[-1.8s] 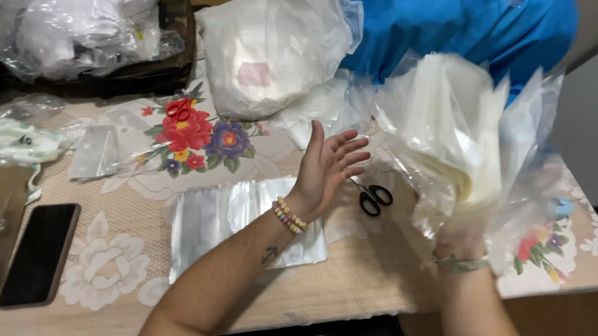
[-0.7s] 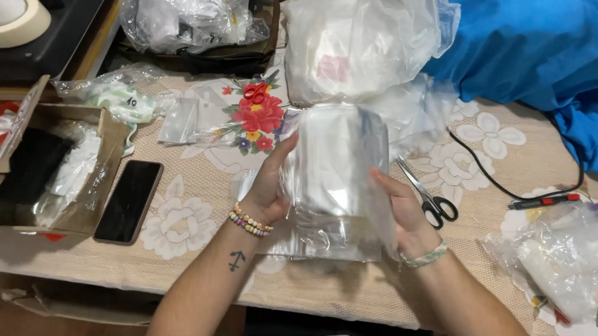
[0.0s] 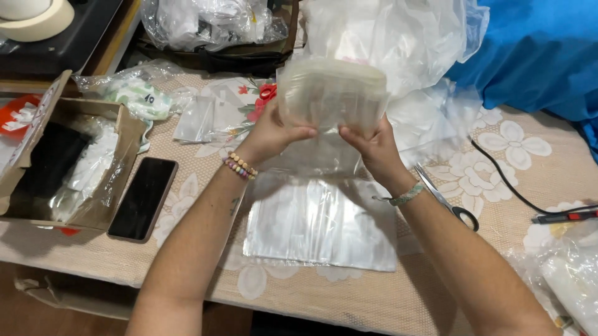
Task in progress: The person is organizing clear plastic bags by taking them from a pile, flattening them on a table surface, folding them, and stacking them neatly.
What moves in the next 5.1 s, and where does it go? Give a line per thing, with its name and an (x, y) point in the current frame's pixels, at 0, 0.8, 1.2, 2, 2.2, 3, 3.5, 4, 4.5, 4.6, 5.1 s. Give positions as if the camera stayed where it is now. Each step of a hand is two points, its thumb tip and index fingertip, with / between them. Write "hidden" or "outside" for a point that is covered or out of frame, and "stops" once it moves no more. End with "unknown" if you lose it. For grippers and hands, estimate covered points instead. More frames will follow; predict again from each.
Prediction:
thick folded stack of clear plastic bags: (329, 117) (327, 132) (324, 114) (310, 207) (293, 213) (283, 209) (293, 204) (289, 204) (279, 204) (273, 199) (273, 209)
left hand: (322, 140)/(314, 104) (323, 153)/(315, 107) (317, 117)/(311, 106) (289, 205)/(303, 199) (280, 209)/(285, 187) (273, 206)/(273, 187) (270, 196)/(272, 185) (267, 194)/(270, 184) (262, 196)/(267, 182) (254, 190)/(258, 176) (258, 205)/(260, 192)
right hand: (336, 129)/(349, 105) (329, 155)/(334, 130) (313, 118)/(328, 117) (359, 185)/(332, 210) (371, 208)/(375, 192) (326, 235)/(334, 158) (290, 249)/(291, 229) (403, 236)/(414, 214) (392, 215)/(400, 187) (393, 205)/(399, 182) (374, 207)/(386, 170)

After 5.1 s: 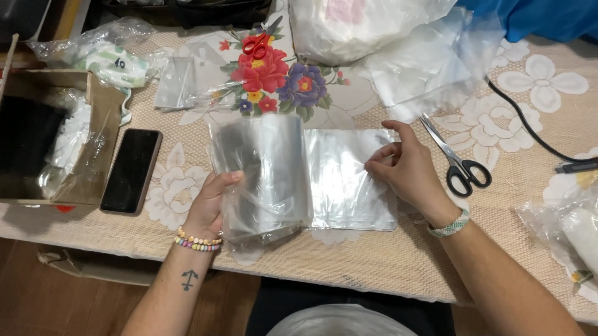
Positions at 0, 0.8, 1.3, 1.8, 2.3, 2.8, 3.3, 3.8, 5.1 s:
single clear plastic bag: hidden hidden hidden hidden (346, 189) (350, 188) (382, 174) (533, 106) (478, 127)
right hand: (369, 168)/(383, 126) (299, 221)/(285, 185) (310, 216)/(283, 181) (317, 209)/(295, 171) (348, 197)/(377, 146) (379, 181)/(378, 162) (433, 127)/(425, 121) (592, 107)/outside (298, 170)/(312, 161)

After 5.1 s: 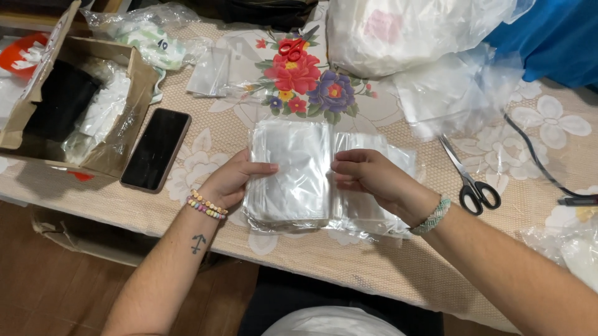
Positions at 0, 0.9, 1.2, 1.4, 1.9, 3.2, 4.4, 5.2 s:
thick folded stack of clear plastic bags: (291, 173) (320, 69) (289, 48) (307, 88) (300, 92) stops
thin sheaf of clear plastic bags: hidden (326, 182) (325, 183) (325, 184) (329, 184) (334, 186) (342, 182) (342, 182)
left hand: (281, 168)/(284, 148) (258, 130)/(280, 154) (283, 171)/(279, 149) (281, 172)/(274, 145) (336, 236)/(350, 200) (330, 249)/(342, 207) (332, 260)/(353, 201) (364, 203)/(350, 148)
right hand: (330, 166)/(338, 161) (335, 71)/(337, 73) (306, 47)/(313, 47) (289, 81)/(320, 94) (314, 85)/(348, 82) (370, 189)/(372, 197) (340, 196)/(348, 153) (343, 214)/(353, 153)

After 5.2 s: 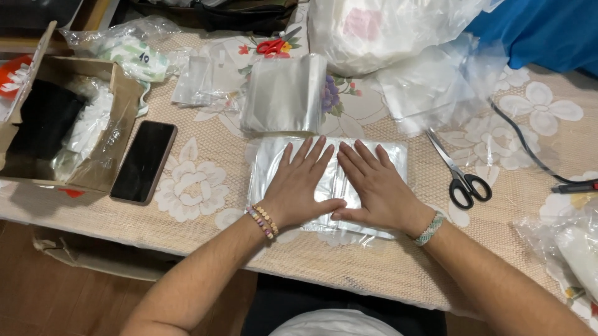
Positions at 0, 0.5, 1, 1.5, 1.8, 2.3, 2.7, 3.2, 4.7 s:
left hand: (349, 205)/(334, 149) (320, 183)/(307, 140) (364, 155)/(350, 153) (368, 151)/(343, 146) (359, 153)/(347, 141) (270, 185)/(264, 175) (265, 203)/(256, 182) (290, 226)/(268, 185) (323, 225)/(334, 217)
right hand: (329, 216)/(338, 155) (342, 228)/(356, 156) (332, 233)/(336, 207) (331, 236)/(343, 203) (328, 234)/(345, 196) (326, 224)/(325, 190) (318, 199)/(343, 159) (328, 160)/(336, 133) (336, 192)/(336, 154)

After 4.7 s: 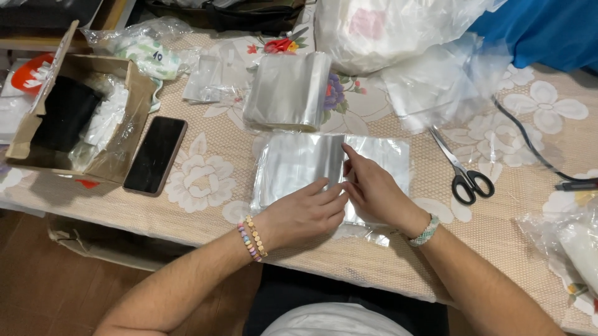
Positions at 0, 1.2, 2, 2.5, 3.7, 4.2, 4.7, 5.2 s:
thin sheaf of clear plastic bags: (332, 179) (333, 177) (332, 174) (350, 160) (336, 179) stops
left hand: (332, 215)/(342, 206) (335, 189)/(340, 181) (335, 163)/(353, 133) (307, 143)/(310, 131) (286, 153)/(284, 128) (333, 154)/(336, 138) (363, 147)/(360, 135) (379, 184)/(374, 150)
right hand: (344, 183)/(345, 146) (364, 194)/(358, 164) (347, 166)/(354, 156) (391, 144)/(388, 146) (322, 209)/(336, 169) (321, 244)/(343, 171) (323, 220)/(343, 179) (315, 235)/(335, 184)

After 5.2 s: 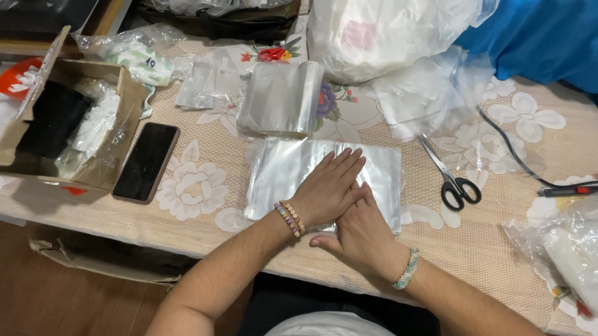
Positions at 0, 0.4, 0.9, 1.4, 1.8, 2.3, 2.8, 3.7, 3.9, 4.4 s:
left hand: (369, 193)/(364, 159) (350, 183)/(349, 153) (351, 188)/(347, 154) (354, 198)/(343, 146) (357, 202)/(346, 149) (344, 181)/(342, 147) (335, 178)/(345, 156) (341, 187)/(346, 156) (345, 197)/(344, 151) (348, 202)/(344, 149)
right hand: (307, 245)/(326, 193) (320, 250)/(343, 188) (352, 213)/(361, 196) (343, 184)/(349, 184) (347, 162)/(352, 163) (359, 155)/(364, 154) (341, 183)/(346, 182) (346, 229)/(351, 224) (354, 197)/(360, 192) (342, 171)/(350, 171)

